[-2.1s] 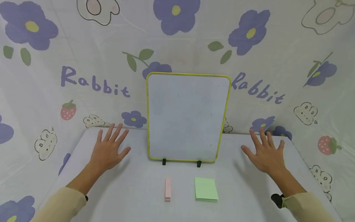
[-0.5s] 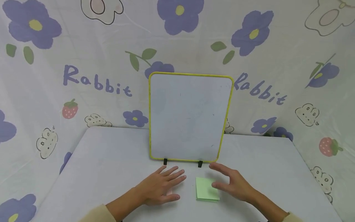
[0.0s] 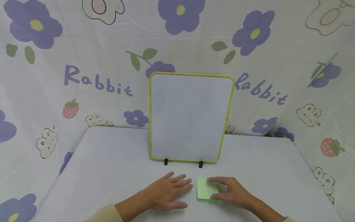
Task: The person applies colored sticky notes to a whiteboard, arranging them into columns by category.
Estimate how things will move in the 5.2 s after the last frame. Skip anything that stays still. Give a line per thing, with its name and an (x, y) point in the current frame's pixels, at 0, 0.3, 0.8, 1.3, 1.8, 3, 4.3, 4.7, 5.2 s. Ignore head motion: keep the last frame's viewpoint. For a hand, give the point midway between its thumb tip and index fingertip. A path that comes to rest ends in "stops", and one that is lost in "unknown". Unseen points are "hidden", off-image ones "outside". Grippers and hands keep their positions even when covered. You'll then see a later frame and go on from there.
green square sticky note: (206, 189) (207, 188) (207, 188) (206, 186) (206, 185) (209, 182) (210, 164) (208, 148) (208, 131)
right hand: (209, 181) (210, 183) (210, 186) (211, 185) (210, 182) (214, 175) (218, 160) (219, 148) (219, 136)

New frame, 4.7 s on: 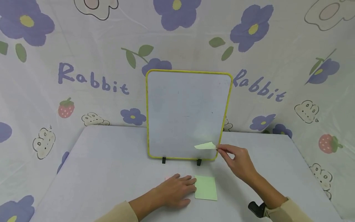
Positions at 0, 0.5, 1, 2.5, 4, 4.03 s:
green square sticky note: (206, 146) (206, 130) (208, 110) (209, 101) stops
left hand: (194, 187) (195, 187) (194, 187) (194, 187) (196, 106) (196, 106)
right hand: (217, 146) (217, 134) (217, 118) (216, 109) stops

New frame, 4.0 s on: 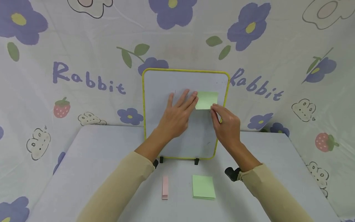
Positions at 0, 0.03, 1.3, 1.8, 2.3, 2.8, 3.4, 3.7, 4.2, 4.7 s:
right hand: (211, 109) (211, 109) (208, 107) (212, 106) (209, 107) (208, 109) (212, 135) (210, 150) (208, 171) (208, 181)

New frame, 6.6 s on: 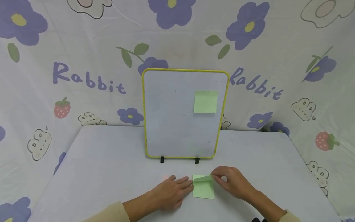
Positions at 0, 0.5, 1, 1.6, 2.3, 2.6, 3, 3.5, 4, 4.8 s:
green square sticky note: (202, 178) (202, 173) (200, 155) (205, 131) stops
left hand: (191, 185) (191, 185) (191, 184) (191, 183) (191, 184) (191, 184) (191, 184) (191, 183) (194, 136) (194, 128)
right hand: (211, 171) (211, 165) (211, 155) (214, 138) (211, 134) stops

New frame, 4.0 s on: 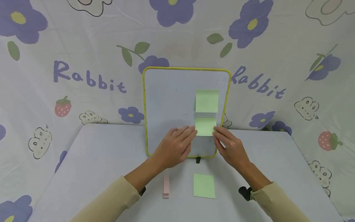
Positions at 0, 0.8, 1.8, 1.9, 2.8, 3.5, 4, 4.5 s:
left hand: (195, 136) (195, 128) (194, 128) unknown
right hand: (214, 134) (213, 134) (206, 128) (207, 127) (212, 128) (213, 129) (203, 138) (187, 156)

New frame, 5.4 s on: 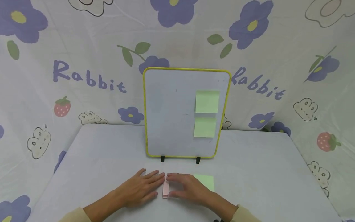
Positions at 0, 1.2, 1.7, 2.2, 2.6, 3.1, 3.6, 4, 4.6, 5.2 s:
narrow pink sticky note: (166, 186) (164, 185) (165, 184) (165, 184) (165, 183) (165, 182) (165, 181) (165, 177) (164, 173) (170, 163)
left hand: (166, 179) (165, 178) (165, 178) (165, 178) (163, 182) (163, 185) stops
right hand: (172, 179) (169, 181) (169, 178) (170, 180) (170, 175) (171, 175) (170, 174) (170, 169) (170, 166) (174, 159)

